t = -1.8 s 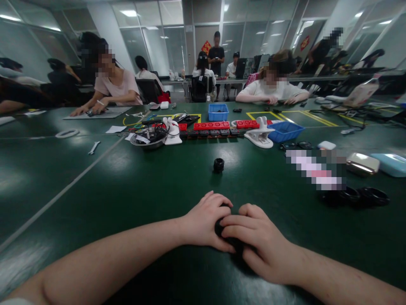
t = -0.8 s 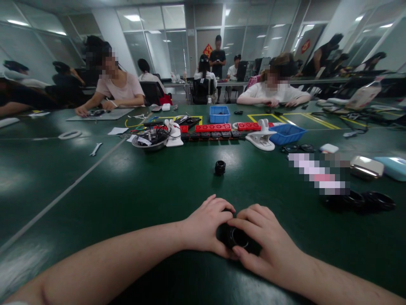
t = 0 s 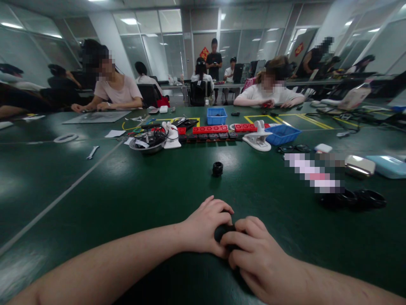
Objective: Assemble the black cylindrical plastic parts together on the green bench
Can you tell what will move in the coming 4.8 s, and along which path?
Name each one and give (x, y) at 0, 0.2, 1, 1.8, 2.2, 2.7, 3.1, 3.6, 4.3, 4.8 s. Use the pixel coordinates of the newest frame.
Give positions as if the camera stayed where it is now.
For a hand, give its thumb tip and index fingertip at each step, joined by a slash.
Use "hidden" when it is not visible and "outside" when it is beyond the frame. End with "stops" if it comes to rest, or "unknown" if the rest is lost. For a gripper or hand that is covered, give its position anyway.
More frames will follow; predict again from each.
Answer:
left hand: (232, 256)/(231, 231) (232, 257)/(230, 233) (230, 254)/(236, 227) (233, 256)/(240, 226) (231, 257)/(233, 227) (233, 256)/(234, 226) (232, 255)/(231, 230) (232, 254)/(235, 225) (233, 254)/(239, 228) (230, 249)/(234, 228)
right hand: (240, 264)/(232, 269) (249, 273)/(235, 272) (244, 252)/(226, 237) (241, 262)/(223, 246) (231, 246)/(230, 217) (245, 253)/(221, 239) (244, 260)/(232, 261) (240, 241)/(232, 219) (246, 257)/(221, 246) (253, 260)/(227, 244)

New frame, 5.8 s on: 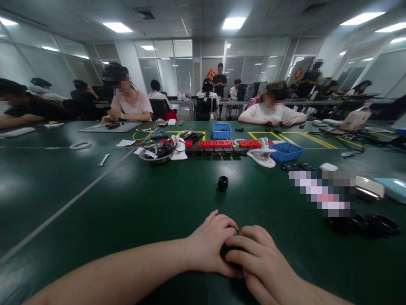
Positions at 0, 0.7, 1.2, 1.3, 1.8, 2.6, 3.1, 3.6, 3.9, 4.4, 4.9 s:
black cylindrical plastic assembly: (233, 252) (235, 251) (241, 251) (241, 251) (238, 255) (245, 254) (253, 262) (251, 253) (249, 249) (250, 254) (250, 250)
left hand: (238, 276)/(242, 244) (235, 274)/(244, 240) (239, 281)/(240, 246) (240, 281)/(243, 243) (239, 279)/(246, 241) (249, 270)/(248, 223) (255, 277)/(271, 273) (266, 257)/(243, 246) (270, 254)/(240, 234) (245, 267)/(260, 259) (257, 257)/(239, 237)
right hand: (247, 271)/(226, 263) (254, 282)/(230, 285) (240, 263)/(239, 232) (239, 263)/(239, 238) (249, 275)/(228, 253) (261, 282)/(233, 219) (247, 282)/(231, 247) (247, 279)/(232, 245) (245, 277)/(229, 241) (247, 275)/(229, 236) (247, 275)/(231, 241)

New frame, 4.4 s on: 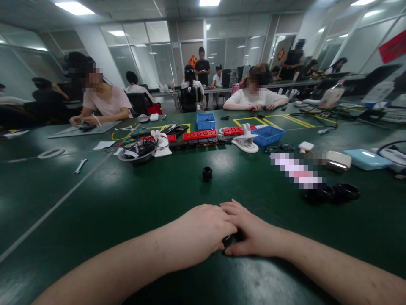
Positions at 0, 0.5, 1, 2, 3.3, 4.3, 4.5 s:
left hand: (224, 251)/(237, 241) (238, 240)/(221, 223) (248, 253)/(232, 213) (243, 242)/(224, 221) (228, 248)/(230, 225) (226, 241)/(233, 215) (219, 247)/(241, 234)

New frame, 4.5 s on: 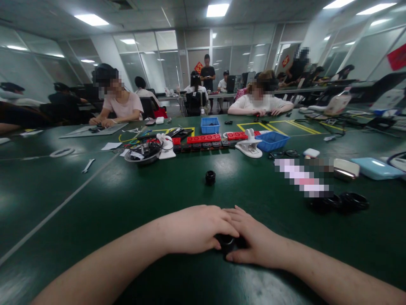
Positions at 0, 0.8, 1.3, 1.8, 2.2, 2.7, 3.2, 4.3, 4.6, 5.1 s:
left hand: (221, 252)/(243, 239) (249, 256)/(228, 221) (227, 254)/(240, 238) (243, 246)/(221, 228) (240, 261)/(246, 236) (229, 251)/(236, 238) (233, 251)/(222, 230) (230, 249)/(231, 232) (237, 243)/(223, 229) (227, 252)/(247, 247)
right hand: (230, 264)/(212, 226) (228, 262)/(213, 227) (230, 263)/(212, 230) (230, 263)/(216, 232) (230, 264)/(213, 227) (231, 264)/(214, 231) (230, 264)/(215, 229) (230, 263)/(217, 234) (229, 260)/(217, 233) (230, 265)/(213, 228)

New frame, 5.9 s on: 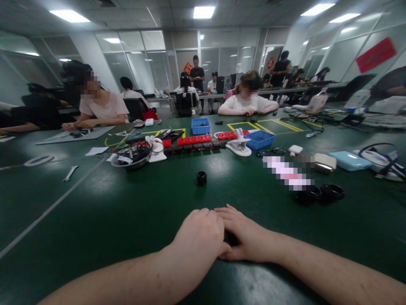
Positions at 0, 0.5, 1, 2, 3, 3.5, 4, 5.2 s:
left hand: (223, 248)/(215, 230) (231, 244)/(221, 224) (218, 251)/(232, 243) (230, 256)/(219, 226) (217, 248)/(229, 235) (218, 242)/(216, 234) (230, 246)/(221, 222) (229, 246)/(212, 231)

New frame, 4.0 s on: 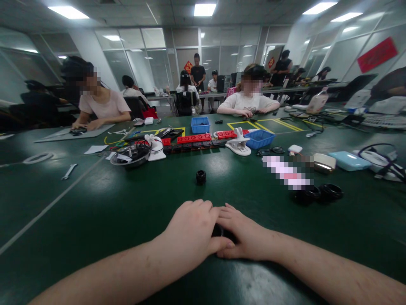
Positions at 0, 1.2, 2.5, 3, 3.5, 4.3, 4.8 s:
left hand: (228, 245)/(219, 221) (227, 245)/(210, 229) (217, 243)/(219, 228) (226, 240)/(210, 225) (232, 240)/(214, 222) (210, 251)/(227, 222) (213, 266)/(214, 219)
right hand: (220, 260)/(207, 230) (220, 260)/(207, 228) (221, 260)/(206, 231) (221, 261)/(206, 228) (220, 260)/(207, 230) (222, 267)/(204, 221) (212, 260)/(208, 216)

